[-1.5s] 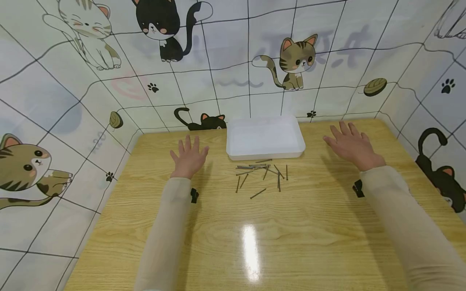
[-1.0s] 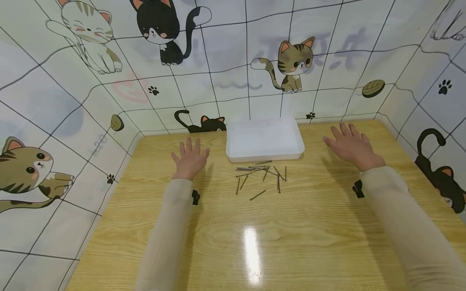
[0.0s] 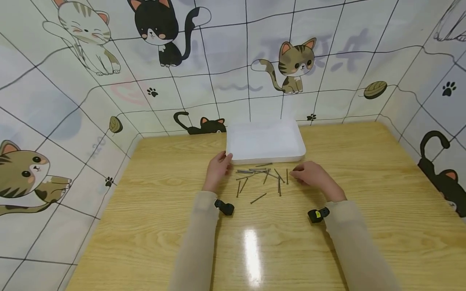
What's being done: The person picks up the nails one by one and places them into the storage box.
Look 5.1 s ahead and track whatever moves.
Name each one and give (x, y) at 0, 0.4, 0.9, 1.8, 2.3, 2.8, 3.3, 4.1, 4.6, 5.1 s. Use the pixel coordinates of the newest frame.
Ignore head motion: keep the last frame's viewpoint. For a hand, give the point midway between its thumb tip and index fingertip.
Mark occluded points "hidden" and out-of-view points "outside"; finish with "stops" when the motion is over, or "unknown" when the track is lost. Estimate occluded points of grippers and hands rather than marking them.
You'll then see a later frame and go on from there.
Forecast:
dark metal nail: (287, 176) (286, 176) (288, 174) (291, 169) (280, 165) (258, 150) (246, 142) (248, 144) (244, 147) (244, 150)
right hand: (295, 175) (288, 178) (291, 178) (292, 174) (281, 166) (261, 150) (248, 139) (252, 145) (248, 149) (249, 151)

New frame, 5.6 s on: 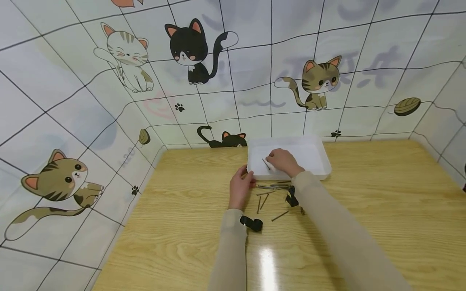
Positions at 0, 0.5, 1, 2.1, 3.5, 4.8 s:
right hand: (271, 158) (277, 157) (286, 166) (304, 183) (301, 193) (302, 196)

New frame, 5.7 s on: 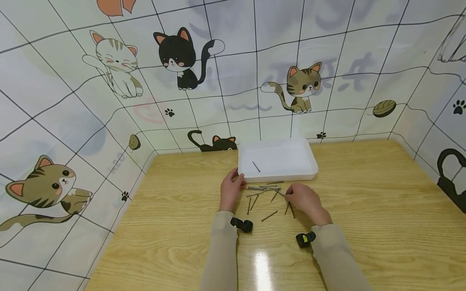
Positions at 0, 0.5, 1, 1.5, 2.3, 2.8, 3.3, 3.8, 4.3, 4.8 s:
dark metal nail: (287, 194) (289, 189) (289, 187) (288, 186) (285, 178) (271, 159) (262, 151) (257, 151) (255, 157) (255, 159)
right hand: (289, 197) (293, 190) (293, 185) (293, 184) (289, 181) (274, 162) (265, 153) (260, 153) (258, 160) (259, 161)

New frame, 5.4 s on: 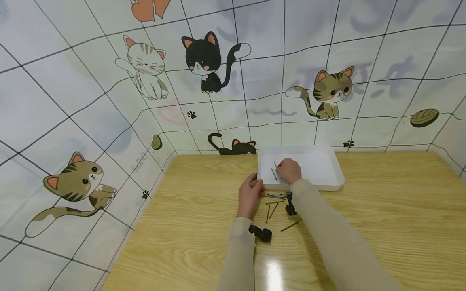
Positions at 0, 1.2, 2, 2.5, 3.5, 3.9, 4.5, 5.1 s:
right hand: (281, 169) (287, 161) (307, 173) (321, 181) (323, 194) (318, 199) (311, 205) (314, 205)

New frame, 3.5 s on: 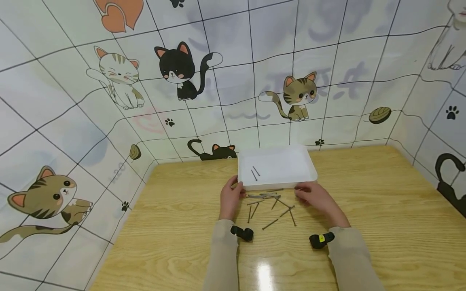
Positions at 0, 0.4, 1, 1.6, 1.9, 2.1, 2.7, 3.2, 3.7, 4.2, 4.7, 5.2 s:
dark metal nail: (287, 211) (287, 211) (285, 212) (293, 211) (295, 214) (297, 215) (294, 211) (293, 207) (294, 203) (295, 200) (294, 197) (290, 190)
right hand: (298, 190) (294, 195) (287, 201) (290, 201) (290, 202) (291, 202) (291, 204) (292, 198) (295, 193) (296, 193) (294, 194) (292, 189)

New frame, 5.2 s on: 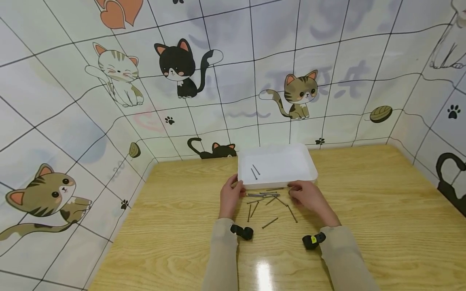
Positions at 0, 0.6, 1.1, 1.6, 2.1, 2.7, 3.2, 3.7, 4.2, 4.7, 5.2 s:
dark metal nail: (291, 189) (277, 177) (266, 169) (261, 170) (260, 173) (258, 177) stops
right hand: (292, 188) (278, 178) (267, 168) (263, 167) (263, 169) (261, 175) (262, 177) (263, 180) (263, 178) (259, 172) (257, 167)

